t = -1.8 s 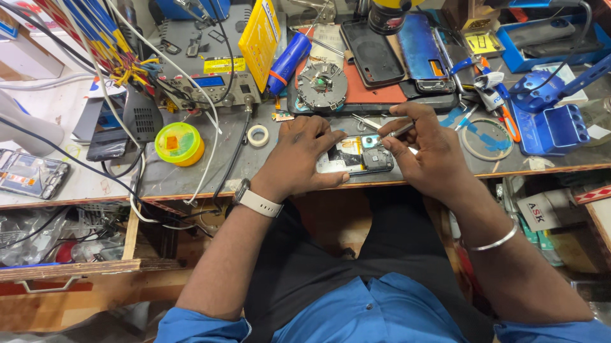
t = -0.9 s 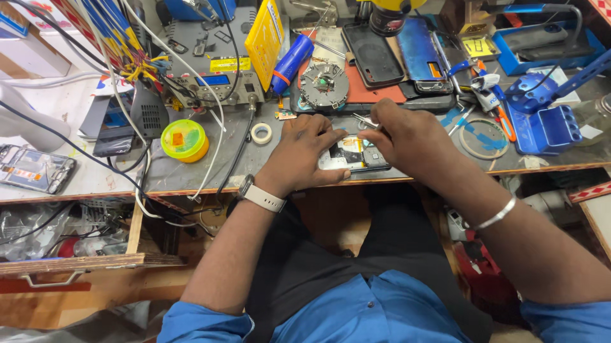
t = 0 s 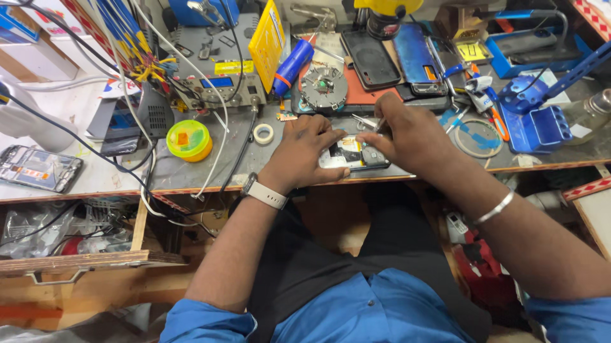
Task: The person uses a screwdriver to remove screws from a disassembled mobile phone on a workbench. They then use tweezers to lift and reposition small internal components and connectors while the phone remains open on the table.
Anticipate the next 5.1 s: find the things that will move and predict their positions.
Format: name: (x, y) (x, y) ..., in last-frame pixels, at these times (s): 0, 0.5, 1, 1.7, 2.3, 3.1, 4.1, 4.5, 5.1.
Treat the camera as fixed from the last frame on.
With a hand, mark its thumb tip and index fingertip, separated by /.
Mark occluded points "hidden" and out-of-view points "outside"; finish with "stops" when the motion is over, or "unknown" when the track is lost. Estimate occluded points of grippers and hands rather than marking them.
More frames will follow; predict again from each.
silver precision screwdriver: (378, 127) (383, 126) (398, 136) (386, 145) (376, 142) (376, 142) (398, 117) (371, 114) (381, 102)
left hand: (347, 176)/(345, 132) (346, 176)/(343, 133) (345, 177)/(342, 135) (345, 176)/(343, 135) (346, 176)/(343, 134) (351, 175)/(348, 130) (348, 176)/(345, 130) (337, 145)/(329, 136) (314, 117)/(310, 116)
right hand: (364, 139)/(377, 114) (375, 137)/(379, 103) (389, 146)/(398, 113) (379, 156)/(385, 127) (369, 152)/(371, 133) (369, 149)/(378, 128) (389, 129)/(398, 91) (354, 120)/(371, 80) (359, 98)/(384, 59)

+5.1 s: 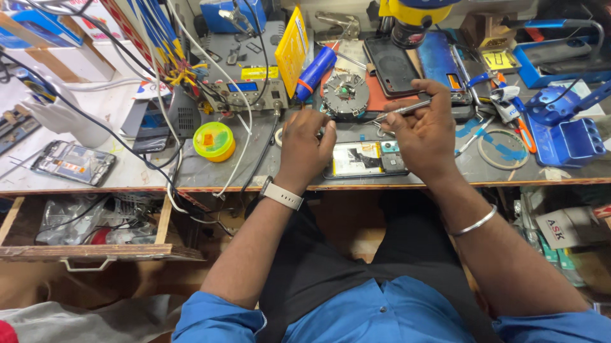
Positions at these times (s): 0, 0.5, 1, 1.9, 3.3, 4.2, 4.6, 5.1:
silver precision screwdriver: (404, 110) (397, 95) (405, 89) (399, 75) (393, 100) (388, 103) (390, 103) (433, 144)
left hand: (335, 123)/(331, 122) (347, 108)/(344, 94) (338, 109)/(334, 99) (330, 106)/(328, 97) (351, 116)/(346, 112) (352, 120)/(346, 115) (359, 128)/(346, 108) (381, 184)/(381, 146)
right hand: (382, 106)/(409, 68) (379, 86)/(404, 50) (386, 82)/(413, 51) (383, 58)/(408, 24) (383, 103)/(404, 73) (378, 108)/(398, 78) (380, 109)/(402, 79) (422, 151)/(440, 118)

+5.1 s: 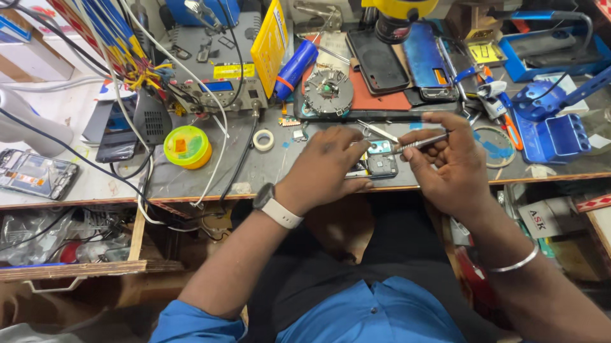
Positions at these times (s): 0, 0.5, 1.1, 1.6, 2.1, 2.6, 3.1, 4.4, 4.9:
silver precision screwdriver: (420, 144) (399, 158) (395, 157) (380, 159) (421, 104) (382, 78) (369, 76) (393, 127) (392, 125)
left hand: (367, 186)/(366, 146) (367, 182)/(367, 151) (366, 181)/(371, 151) (366, 182)/(370, 153) (367, 181)/(371, 151) (366, 181)/(369, 153) (366, 183)/(370, 154) (341, 144)/(336, 141) (327, 161)/(314, 137)
right hand: (409, 151)/(427, 117) (394, 164)/(404, 131) (381, 167)/(392, 140) (383, 162)/(384, 143) (403, 108)/(421, 87) (369, 73)/(387, 40) (361, 72)/(376, 43) (383, 133)/(401, 104) (384, 132)/(403, 101)

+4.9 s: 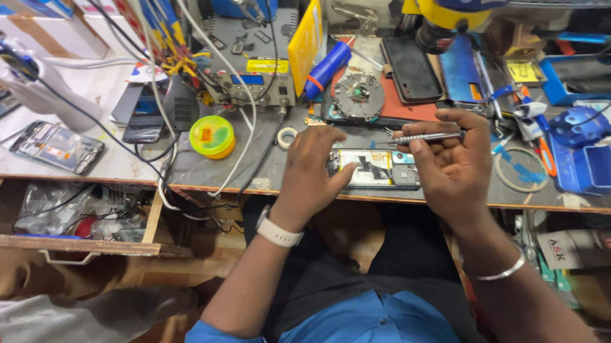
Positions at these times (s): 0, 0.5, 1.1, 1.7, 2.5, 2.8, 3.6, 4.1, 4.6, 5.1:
silver precision screwdriver: (425, 137) (377, 134) (359, 131) (350, 131) (346, 126) (344, 127) (346, 131) (430, 97) (403, 100) (391, 105)
left hand: (352, 166)/(341, 141) (348, 188)/(334, 149) (351, 190)/(335, 149) (350, 190)/(334, 148) (349, 187)/(333, 149) (349, 187)/(333, 148) (348, 186)/(333, 149) (347, 186)/(332, 147) (349, 185)/(325, 135) (351, 187)/(325, 136)
right hand: (415, 143)/(440, 113) (372, 140)/(379, 107) (358, 139)/(361, 105) (343, 141)/(347, 112) (337, 135)/(342, 110) (335, 135)/(337, 111) (333, 137)/(336, 104) (417, 95)/(440, 72) (394, 99)/(409, 78) (382, 105)/(394, 85)

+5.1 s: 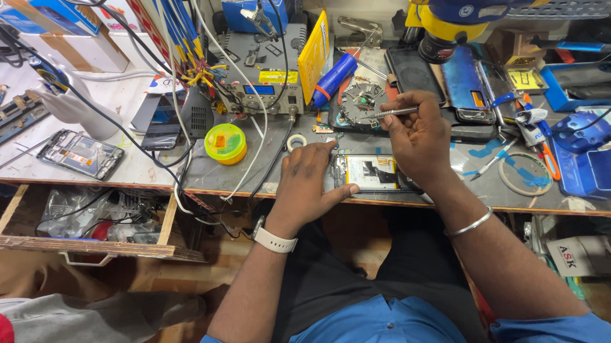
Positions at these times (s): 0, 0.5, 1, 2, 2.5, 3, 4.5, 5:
silver precision screwdriver: (395, 112) (392, 110) (383, 143) (375, 155) hidden hidden (350, 170) (351, 164)
left hand: (357, 191)/(332, 143) (358, 191)/(331, 143) (337, 167)/(328, 151) (335, 170)/(329, 168) unknown
right hand: (386, 113)/(397, 94) (384, 110)/(395, 92) (380, 145)/(391, 126) (373, 164)/(386, 144) unknown

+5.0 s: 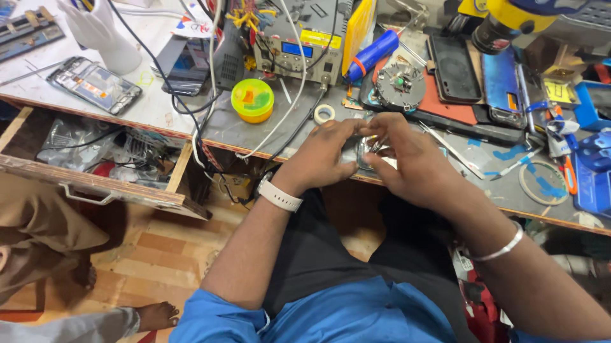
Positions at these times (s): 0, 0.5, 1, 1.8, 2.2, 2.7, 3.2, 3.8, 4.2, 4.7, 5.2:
silver precision screwdriver: (376, 146) (372, 151) (458, 112) (427, 97) (430, 96) (433, 97) (435, 95) (410, 135) (408, 138) (406, 139) (395, 138)
left hand: (352, 167)/(361, 124) (361, 170)/(361, 124) (362, 173)/(366, 130) (363, 174)/(367, 131) (363, 174)/(367, 129) (363, 173)/(368, 129) (363, 175)/(366, 130) (361, 145)/(360, 134) (355, 147)/(351, 142) (359, 150)/(355, 142) (364, 177)/(366, 121)
right hand: (366, 154)/(372, 125) (363, 167)/(366, 130) (450, 114)/(476, 96) (420, 97)/(438, 79) (422, 95)/(442, 77) (422, 94)/(442, 80) (427, 91)/(445, 79) (401, 140)/(420, 124) (398, 143)/(416, 127) (396, 145)/(415, 128) (392, 142)/(403, 118)

